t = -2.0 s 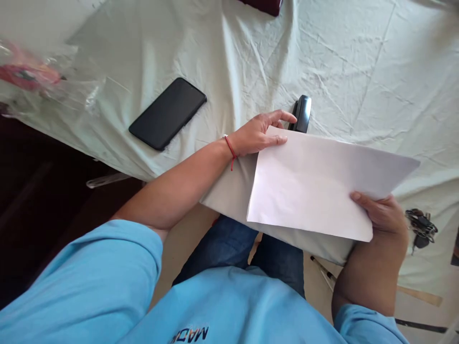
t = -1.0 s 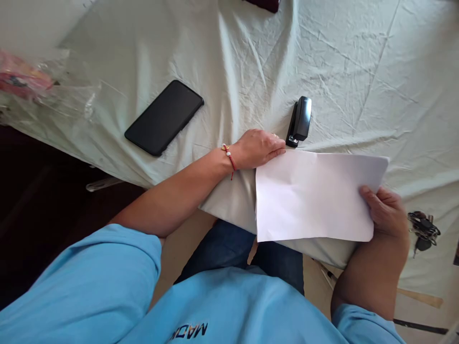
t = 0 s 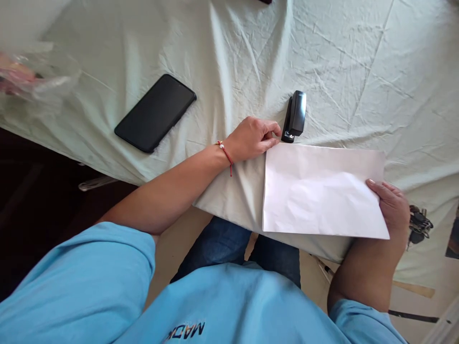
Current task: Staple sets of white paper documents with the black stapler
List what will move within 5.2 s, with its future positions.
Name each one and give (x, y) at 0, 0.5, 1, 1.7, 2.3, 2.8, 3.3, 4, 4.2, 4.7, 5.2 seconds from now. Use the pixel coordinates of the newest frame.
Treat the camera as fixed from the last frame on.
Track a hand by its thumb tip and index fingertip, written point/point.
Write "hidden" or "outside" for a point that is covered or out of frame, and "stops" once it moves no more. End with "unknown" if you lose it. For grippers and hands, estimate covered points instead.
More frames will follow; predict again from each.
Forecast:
stack of white paper sheets: (325, 191) (328, 183) (331, 183) (320, 197) (321, 170) (315, 167) (313, 166) (321, 170) (328, 161) (329, 159) (323, 160)
left hand: (274, 141)/(279, 141) (271, 136)/(293, 120) (265, 135)/(290, 130) (284, 118)/(288, 115) (285, 130)/(281, 113) (274, 126)/(274, 127) (276, 120)/(270, 122) (283, 125)/(267, 133) (285, 135)/(270, 135) (286, 128)/(271, 136) unknown
right hand: (360, 183)/(368, 186) (364, 182)/(371, 184) (366, 181)/(373, 186) (368, 181)/(373, 190) (367, 174)/(369, 182) (366, 167)/(365, 184) (365, 173)/(365, 180) (371, 171)/(371, 173) (377, 170)/(376, 174) (374, 170)/(374, 174) (370, 170)/(371, 170)

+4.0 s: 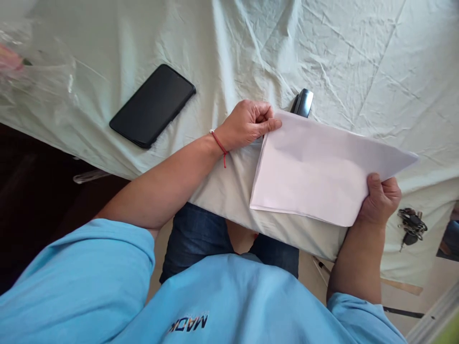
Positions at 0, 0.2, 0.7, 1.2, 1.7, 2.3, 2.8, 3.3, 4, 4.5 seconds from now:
stack of white paper sheets: (321, 170) (330, 162) (330, 160) (324, 160) (325, 160) (324, 162) (326, 161) (326, 162) (324, 167) (331, 169)
left hand: (286, 123)/(269, 130) (288, 134)/(272, 133) (289, 127)/(273, 134) unknown

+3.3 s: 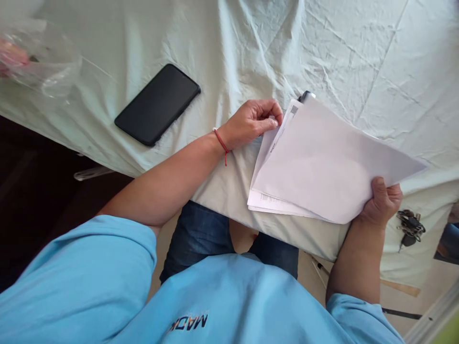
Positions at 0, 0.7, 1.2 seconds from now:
left hand: (283, 125)/(276, 126) (286, 137)/(267, 132) (294, 126)/(275, 122)

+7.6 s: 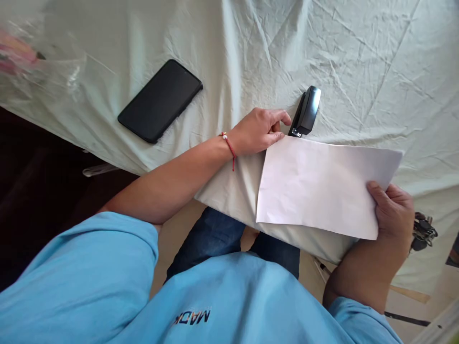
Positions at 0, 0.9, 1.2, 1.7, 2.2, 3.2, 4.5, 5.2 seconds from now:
stack of white paper sheets: (325, 186) (334, 185) (329, 188) (333, 172) (331, 161) (356, 131) (360, 132) (369, 127)
black stapler: (306, 111) (306, 110) (306, 110) (310, 99) stops
left hand: (278, 137)/(288, 130) (279, 137)/(299, 129) (281, 135)/(305, 124) (289, 90)/(291, 110) (298, 121)/(284, 129) (288, 135)/(273, 136) (300, 126)/(269, 135) (282, 154)/(275, 145)
right hand: (362, 182)/(364, 182) (373, 185)/(377, 185) (370, 186)/(372, 183) (378, 180)/(380, 185) (373, 177)/(373, 177) (386, 174)/(386, 175) (391, 173)/(389, 177) (399, 174)/(394, 175)

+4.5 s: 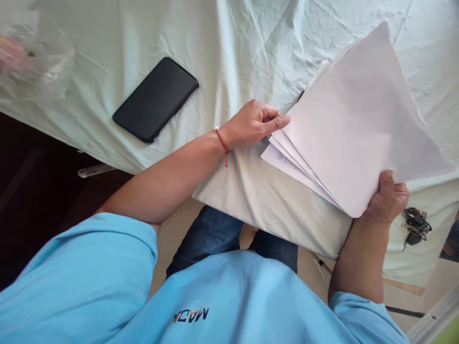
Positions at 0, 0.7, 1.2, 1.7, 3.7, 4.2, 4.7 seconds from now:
stack of white paper sheets: (356, 129) (365, 124) (367, 122) (361, 126) (356, 172) (350, 173) (336, 168)
left hand: (297, 124)/(266, 133) (279, 152)/(272, 143) (283, 141)/(266, 141) (287, 131)/(266, 140) (297, 152)/(277, 148) (300, 148)/(283, 150) (296, 121)/(282, 131)
right hand: (387, 169)/(385, 174) (395, 171)/(390, 172) stops

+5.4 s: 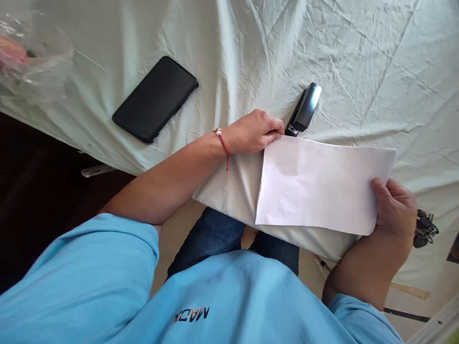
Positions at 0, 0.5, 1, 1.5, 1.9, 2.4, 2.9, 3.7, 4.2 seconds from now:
stack of white paper sheets: (323, 186) (326, 185) (329, 182) (331, 183) (332, 184) (322, 188) (320, 191) (320, 193) hidden
left hand: (274, 136)/(278, 142) (271, 126)/(283, 115) (279, 123)/(301, 115) (275, 129)/(300, 118) (275, 132)/(296, 119) (274, 132)/(299, 116) (193, 110)/(172, 58) (181, 105)/(135, 46) (268, 73)/(272, 103)
right hand: (369, 179)/(365, 180) (372, 179)/(375, 185) (374, 181)/(378, 181) (376, 181)/(379, 181) (377, 183)/(381, 185) (369, 182)/(367, 179) (362, 183)/(360, 180) (364, 189)/(363, 185) unknown

